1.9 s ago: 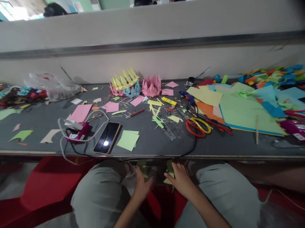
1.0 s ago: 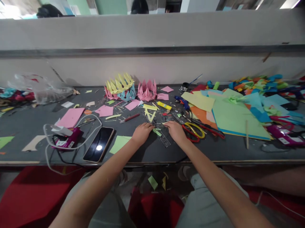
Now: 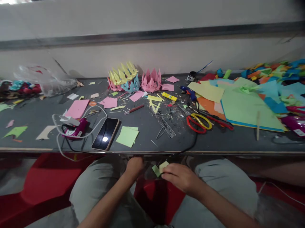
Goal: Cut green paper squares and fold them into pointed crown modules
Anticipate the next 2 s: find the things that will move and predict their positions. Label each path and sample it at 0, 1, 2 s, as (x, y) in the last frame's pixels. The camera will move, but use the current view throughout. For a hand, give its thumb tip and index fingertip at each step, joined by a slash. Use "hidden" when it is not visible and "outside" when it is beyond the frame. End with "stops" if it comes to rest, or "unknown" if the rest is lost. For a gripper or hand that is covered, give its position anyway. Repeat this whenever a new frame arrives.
stack of green paper squares: (127, 136) (127, 136) (133, 133)
left hand: (142, 162)/(144, 161) (154, 173)/(160, 170) (139, 135)/(131, 128)
right hand: (168, 172)/(161, 172) (167, 170)/(166, 164) (163, 170)/(166, 171)

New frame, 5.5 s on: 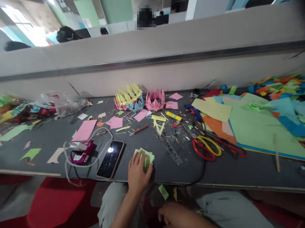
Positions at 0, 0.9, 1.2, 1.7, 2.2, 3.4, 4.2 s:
stack of green paper squares: (145, 158) (154, 140) (154, 141) (152, 141) (152, 141) (147, 143) (147, 143)
clear plastic ruler: (172, 151) (167, 140) (165, 137) (168, 142) (173, 151) stops
left hand: (149, 162)/(147, 156) (153, 144)/(156, 143) (150, 146)/(154, 145) (150, 147)/(155, 147) (151, 149)/(155, 147) (158, 150)/(162, 149) (163, 148)/(162, 148)
right hand: outside/(159, 226) (162, 146)/(161, 149) (166, 144)/(164, 145) (166, 145)/(156, 141) (169, 159)/(161, 154) (169, 151)/(167, 144) (168, 144)/(168, 144)

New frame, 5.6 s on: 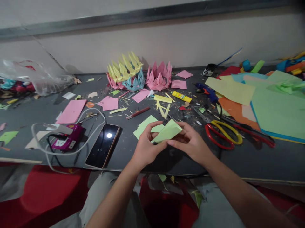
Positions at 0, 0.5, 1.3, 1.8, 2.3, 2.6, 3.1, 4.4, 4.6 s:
single green paper square: (168, 132) (171, 134) (170, 140) (172, 136) (172, 138) (171, 140) (171, 152) stops
left hand: (170, 141)/(162, 124) (174, 141)/(163, 126) (167, 135)/(168, 133) (172, 139)/(170, 135) (168, 138)/(166, 131) (163, 138)/(164, 136) (161, 141)/(159, 145) (166, 152)/(170, 148) (167, 153)/(170, 149)
right hand: (169, 141)/(172, 128) (204, 114)/(211, 106) (171, 141)/(174, 144) (172, 138)/(169, 134) (173, 139)/(168, 136) (176, 138)/(172, 132) (173, 143)/(177, 146) (179, 150)/(173, 148) (178, 150)/(173, 148)

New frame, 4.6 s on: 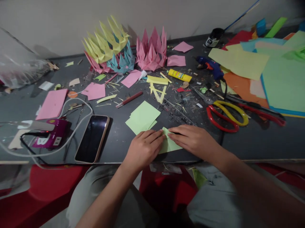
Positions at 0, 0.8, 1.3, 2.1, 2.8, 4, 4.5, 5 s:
left hand: (162, 142)/(166, 137) (162, 143)/(165, 140) (163, 142)/(166, 138) (166, 144)/(167, 137) (162, 155)/(160, 147) (163, 143)/(166, 137) (164, 143)/(167, 138) (166, 141)/(168, 133)
right hand: (175, 138)/(169, 136) (175, 139)/(169, 138) (175, 139)/(168, 138) (173, 134)/(175, 137) (171, 134)/(164, 129) (172, 141)/(167, 139) (172, 141)/(167, 140) (175, 145)/(176, 147)

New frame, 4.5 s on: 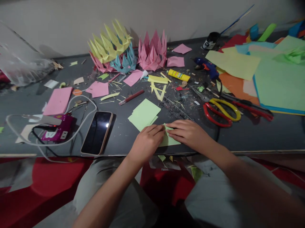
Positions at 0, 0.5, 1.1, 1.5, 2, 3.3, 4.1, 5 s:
left hand: (164, 136)/(166, 132) (166, 135)/(167, 128) (169, 156)/(162, 134) (161, 135)/(164, 130) (164, 136)/(169, 132) (162, 133)/(164, 129) (163, 133)/(164, 130) (163, 133)/(167, 126)
right hand: (171, 135)/(167, 134) (173, 138)/(175, 140) (170, 132)/(164, 126) (169, 136)/(164, 131) (176, 136)/(170, 129) (172, 130)/(165, 128) stops

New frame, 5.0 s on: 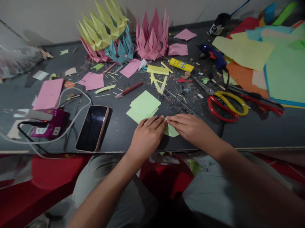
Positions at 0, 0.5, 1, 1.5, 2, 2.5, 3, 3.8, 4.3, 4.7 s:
single green paper square: (170, 130) (170, 130) (170, 131) (171, 129) (169, 127) (170, 127) (169, 126) (168, 125) (167, 125) (166, 124)
left hand: (162, 129)/(167, 122) (162, 130)/(167, 122) (162, 129)/(167, 121) (162, 130)/(166, 123) (165, 132)/(165, 130) (170, 138)/(167, 128) (166, 135)/(168, 127) (166, 136)/(169, 130) (166, 137)/(168, 136) (167, 141)/(168, 138)
right hand: (174, 127)/(165, 122) (174, 127)/(166, 122) (173, 125)/(168, 120) (179, 127)/(178, 126) (177, 129)/(175, 122) (176, 136)/(172, 126) (179, 133)/(173, 135) (171, 127)/(172, 131) stops

